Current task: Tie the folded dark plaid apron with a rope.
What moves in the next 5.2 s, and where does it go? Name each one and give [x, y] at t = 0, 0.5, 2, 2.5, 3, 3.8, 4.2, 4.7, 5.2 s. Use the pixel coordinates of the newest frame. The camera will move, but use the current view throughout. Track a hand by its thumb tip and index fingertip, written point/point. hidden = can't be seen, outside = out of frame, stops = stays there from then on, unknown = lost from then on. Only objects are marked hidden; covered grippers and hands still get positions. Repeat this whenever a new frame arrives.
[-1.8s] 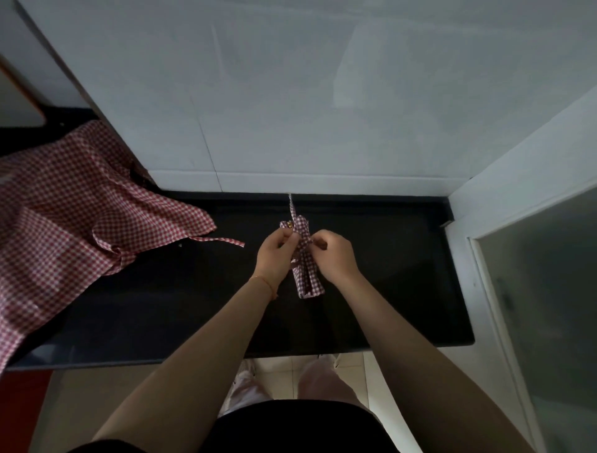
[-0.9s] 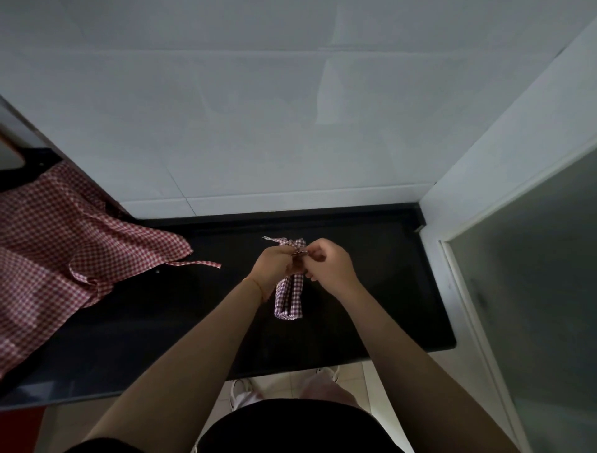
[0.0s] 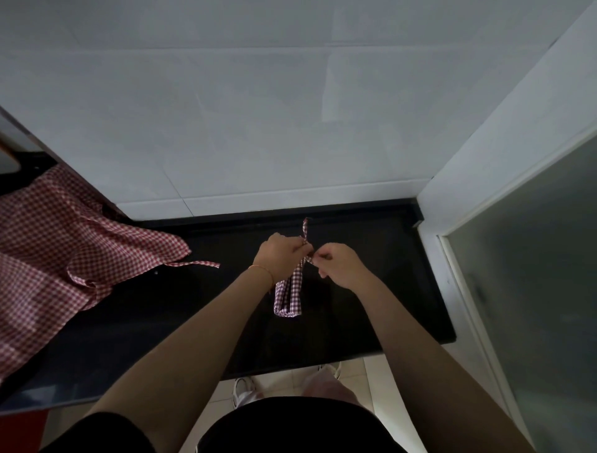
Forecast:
dark plaid apron: [291, 278] [295, 278] [292, 273] [302, 279] [311, 276] [314, 276] [317, 279] stops
left hand: [307, 244]/[309, 253] [303, 246]/[303, 258] [276, 264]/[280, 268] [293, 265]/[294, 266] [292, 263]/[297, 265] [302, 257]/[302, 268] [320, 270]/[326, 257] [318, 255]/[326, 258] [318, 256]/[320, 252]
right hand: [313, 258]/[311, 261] [298, 265]/[304, 264] [309, 256]/[306, 260] [315, 271]/[315, 262] [325, 272]/[328, 269] [328, 261]/[324, 267] [323, 259]/[320, 267] [324, 258]/[319, 252] [317, 262]/[322, 253]

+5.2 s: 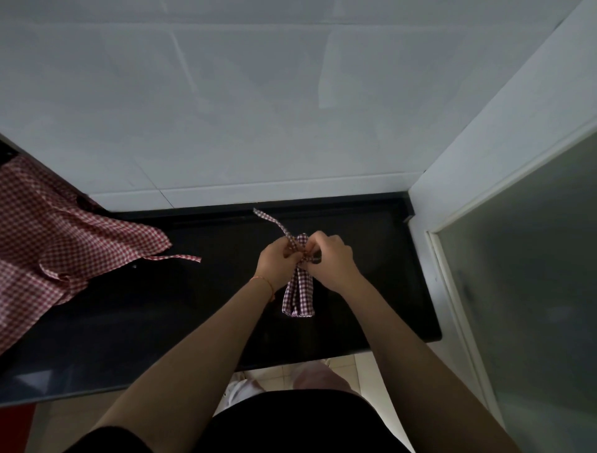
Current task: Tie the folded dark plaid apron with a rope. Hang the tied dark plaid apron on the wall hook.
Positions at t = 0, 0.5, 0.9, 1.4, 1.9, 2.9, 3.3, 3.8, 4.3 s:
dark plaid apron: [299, 276] [301, 278] [302, 276] [304, 278] [303, 270] outside outside outside outside
left hand: [301, 252]/[303, 248] [304, 263]/[302, 257] [300, 257]/[303, 259] [304, 264]/[301, 263] [292, 260]/[288, 266] unknown
right hand: [300, 259]/[305, 249] [307, 254]/[305, 252] [306, 259]/[302, 263] [314, 262]/[306, 260] [325, 253]/[324, 253] unknown

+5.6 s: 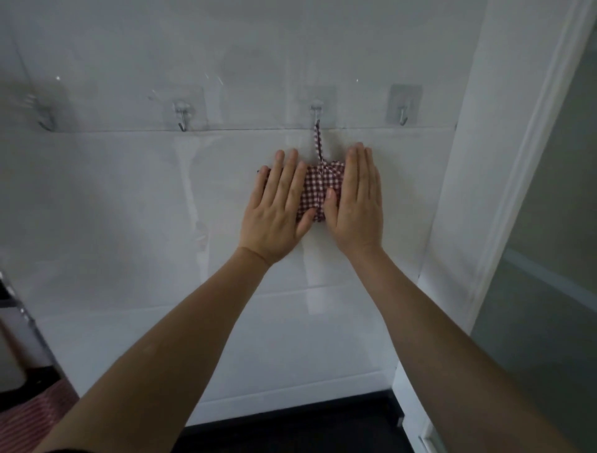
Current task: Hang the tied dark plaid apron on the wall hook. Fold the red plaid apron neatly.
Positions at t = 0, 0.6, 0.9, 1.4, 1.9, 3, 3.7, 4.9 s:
red plaid apron: [33, 420] [33, 420] outside outside outside outside outside outside
left hand: [310, 206]/[295, 164] [104, 429]/[107, 427] outside outside outside outside outside [139, 340]/[147, 341]
right hand: [334, 185]/[355, 154] [196, 415]/[195, 426] outside outside outside outside outside [282, 304]/[280, 310]

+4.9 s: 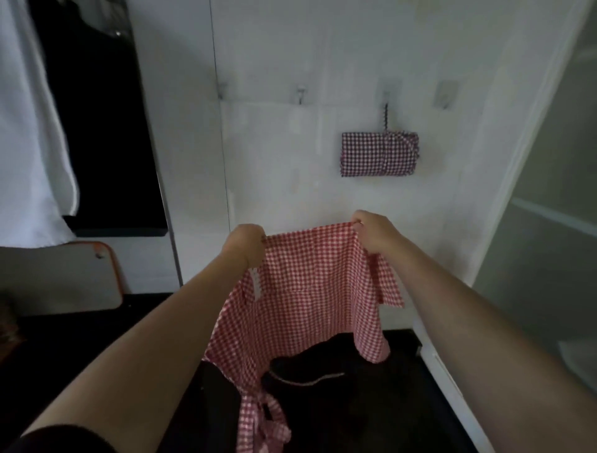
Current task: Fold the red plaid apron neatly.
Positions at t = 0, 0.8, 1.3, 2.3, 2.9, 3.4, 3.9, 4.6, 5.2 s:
red plaid apron: [303, 294] [285, 289] [311, 396] [325, 403] [307, 393] [275, 392] [293, 395] [283, 401] [270, 413]
left hand: [263, 239]/[263, 244] [231, 236]/[233, 232] [278, 378]/[274, 379] [240, 373]/[236, 360] [202, 379]/[202, 385] [210, 342]/[220, 344] [240, 357]/[251, 339] [179, 365]/[174, 377] outside
right hand: [356, 223]/[353, 230] [354, 228]/[353, 222] [335, 366]/[341, 360] [321, 378]/[324, 373] [234, 376]/[237, 379] [258, 354]/[258, 373] [254, 360]/[259, 361] [254, 424]/[269, 411] [241, 450]/[261, 414]

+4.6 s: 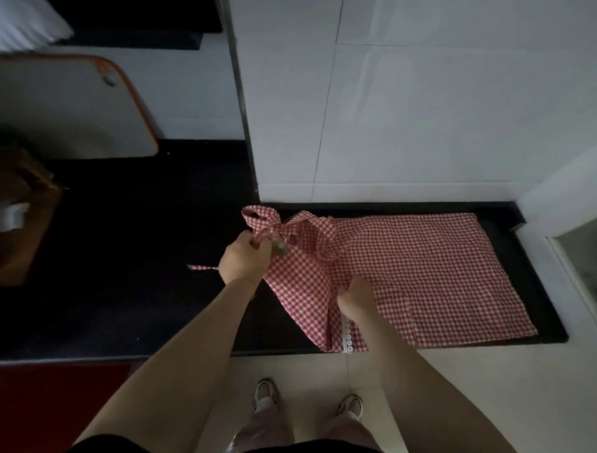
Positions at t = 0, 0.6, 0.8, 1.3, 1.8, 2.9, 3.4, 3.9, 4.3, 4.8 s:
red plaid apron: [382, 280] [363, 287] [367, 288] [374, 291] [364, 291] [366, 295] [368, 290] [370, 291] [370, 285] [363, 282]
left hand: [263, 239]/[259, 250] [196, 320]/[182, 321] [208, 301]/[207, 289] [253, 289]/[253, 289] [225, 287]/[206, 278] [281, 284]/[275, 280] [303, 254]/[295, 240] [315, 229]/[315, 231] [338, 231]/[325, 235] [331, 231]/[312, 232]
right hand: [342, 292]/[353, 279] [329, 310]/[345, 282] [320, 301]/[340, 278] [326, 283]/[326, 276] [292, 290]/[288, 286] [340, 294]/[358, 272] [369, 252]/[369, 251] [337, 224]/[337, 226] [337, 210]/[341, 213] [396, 199]/[391, 194]

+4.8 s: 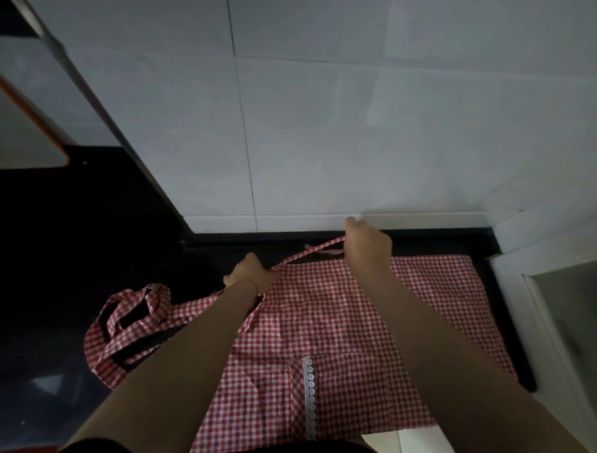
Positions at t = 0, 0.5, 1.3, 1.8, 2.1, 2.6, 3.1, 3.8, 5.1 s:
red plaid apron: [312, 341] [317, 341] [313, 344] [316, 342] [316, 342] [327, 343] [338, 345] [345, 327] [323, 335]
left hand: [281, 269]/[261, 267] [273, 268]/[262, 259] [260, 268]/[263, 261] [306, 320]/[298, 276] [297, 295]/[291, 270] [315, 267]/[309, 250] [309, 273]/[300, 261] [330, 340]/[327, 333] [368, 355]/[360, 328]
right hand: [357, 236]/[351, 228] [286, 249]/[283, 254] [369, 240]/[364, 240] [329, 319]/[351, 267] [378, 322]/[420, 294] [405, 264]/[405, 251] [421, 265]/[420, 260] [472, 300]/[475, 297] [458, 358]/[458, 348]

